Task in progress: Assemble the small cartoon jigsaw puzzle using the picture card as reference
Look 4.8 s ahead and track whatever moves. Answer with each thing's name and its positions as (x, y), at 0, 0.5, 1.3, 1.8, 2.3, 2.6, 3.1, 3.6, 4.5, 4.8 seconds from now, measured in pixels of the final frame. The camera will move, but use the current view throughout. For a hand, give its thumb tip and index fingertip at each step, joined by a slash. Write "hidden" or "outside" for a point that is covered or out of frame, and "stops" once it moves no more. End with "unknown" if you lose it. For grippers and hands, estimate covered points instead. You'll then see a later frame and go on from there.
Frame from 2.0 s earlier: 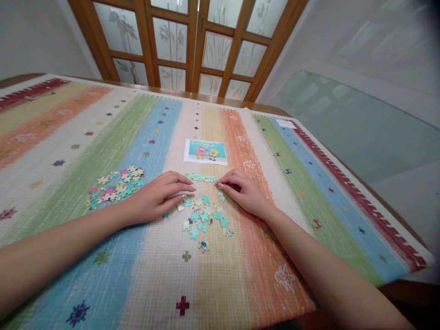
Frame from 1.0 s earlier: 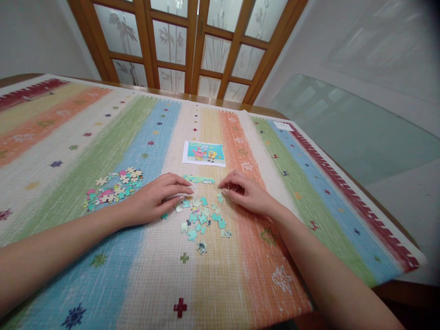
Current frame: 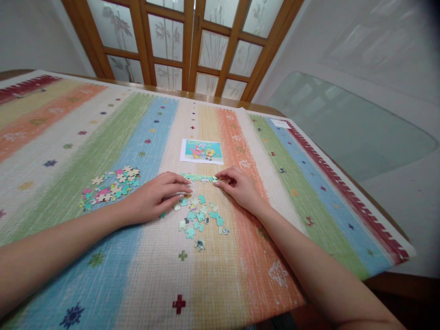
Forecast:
turquoise edge puzzle piece: hidden hidden hidden hidden hidden hidden hidden (191, 213) (197, 202) (219, 180)
left hand: (181, 197)/(193, 196) (180, 197)/(192, 196) (181, 198)/(193, 196) (180, 198)/(193, 196) (180, 198)/(192, 196) (186, 232)/(195, 225) (190, 238)/(195, 231) (193, 214)/(191, 213) (191, 208)/(202, 200) (185, 201)/(198, 193)
right hand: (215, 183)/(216, 179) (218, 181)/(215, 178) (222, 180)/(218, 179) (223, 182)/(218, 183) (223, 182)/(218, 183) (223, 182)/(218, 183) (225, 178)/(220, 175) (223, 179)/(218, 176) (202, 205)/(198, 206) (222, 182)/(219, 184)

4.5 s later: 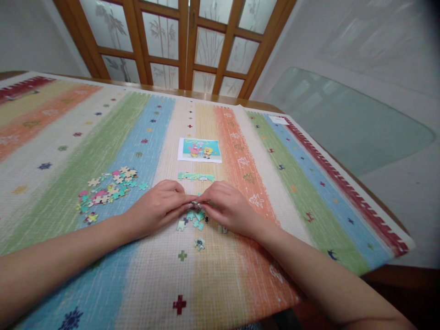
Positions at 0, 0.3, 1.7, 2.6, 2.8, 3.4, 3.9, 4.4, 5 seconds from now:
turquoise edge puzzle piece: (196, 201) (218, 179) stops
left hand: (189, 207)/(200, 199) (183, 200)/(197, 192) (182, 201)/(195, 194) (183, 201)/(196, 195) (182, 201)/(196, 195) (183, 202)/(196, 196) (183, 202)/(196, 196) (182, 197)/(194, 191) (185, 214)/(199, 203)
right hand: (201, 204)/(197, 206) (221, 181)/(218, 183) (224, 179)/(216, 177) (221, 181)/(217, 177) (222, 180)/(217, 179) (221, 180)/(215, 181) (221, 181)/(216, 183) (223, 180)/(216, 182) (225, 176)/(219, 177)

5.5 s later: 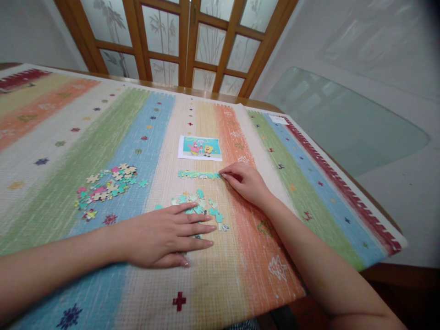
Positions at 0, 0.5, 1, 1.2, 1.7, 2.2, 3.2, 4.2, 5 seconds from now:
left hand: (189, 266)/(215, 249) (184, 211)/(202, 202) (182, 211)/(199, 209) (180, 194)/(188, 195) (174, 183)/(182, 186) (176, 186)/(183, 188) (177, 187)/(183, 189) (177, 186)/(183, 187) (175, 183)/(180, 182)
right hand: (225, 175)/(219, 176) (224, 179)/(218, 178) (214, 197)/(200, 187) (218, 200)/(201, 197) (217, 199)/(199, 192) (220, 215)/(209, 202) (219, 208)/(217, 205) (218, 217)/(228, 214) (217, 213)/(227, 213)

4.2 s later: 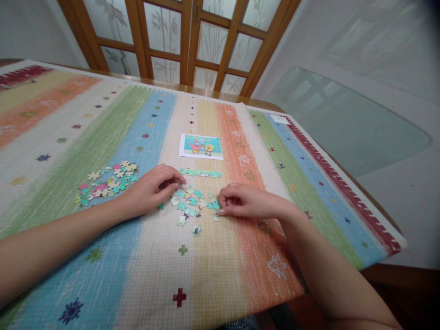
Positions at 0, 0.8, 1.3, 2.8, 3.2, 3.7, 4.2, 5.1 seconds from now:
teal puzzle piece: (161, 206) (161, 206) (160, 203) (172, 200) hidden hidden hidden hidden
left hand: (178, 184)/(184, 185) (176, 181)/(182, 180) (161, 209)/(169, 197) (174, 201)/(179, 201) (175, 202)/(180, 202) (177, 211)/(177, 207) (178, 211)/(177, 205) (178, 198)/(177, 201)

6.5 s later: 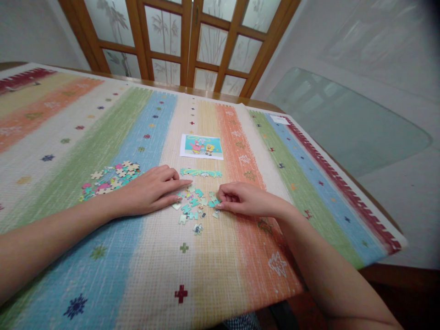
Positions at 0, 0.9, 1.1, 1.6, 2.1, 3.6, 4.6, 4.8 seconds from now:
light mint puzzle piece: (176, 206) (176, 206) (177, 207) (179, 207) (182, 197) (191, 193) stops
left hand: (180, 199)/(192, 187) (177, 216)/(175, 198) (177, 214)/(178, 204) (179, 211)/(179, 206) (182, 197)/(179, 198) (188, 197)/(195, 189) stops
right hand: (217, 209)/(227, 206) (217, 208)/(228, 206) (217, 208)/(229, 206) (217, 208)/(228, 206) (216, 207)/(227, 207) (197, 201)/(193, 203) (199, 198)/(198, 203) (200, 195)/(202, 202)

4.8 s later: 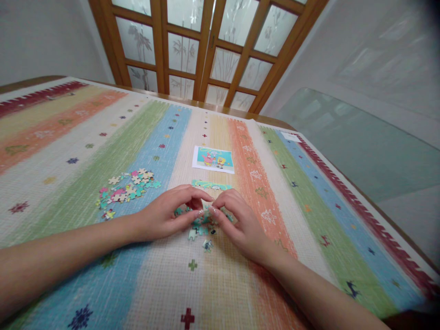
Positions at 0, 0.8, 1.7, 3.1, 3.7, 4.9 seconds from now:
light mint puzzle piece: (207, 206) (241, 188) (230, 232) hidden hidden hidden
left hand: (200, 212)/(210, 203) (188, 192)/(198, 189) (188, 193)/(199, 192) (192, 207)/(201, 205) (195, 222)/(203, 210) (194, 214)/(201, 206)
right hand: (213, 210)/(214, 218) (242, 184)/(246, 194) (229, 225)/(234, 233) (230, 207)/(227, 212) (223, 213)/(219, 214) (230, 206)/(223, 209)

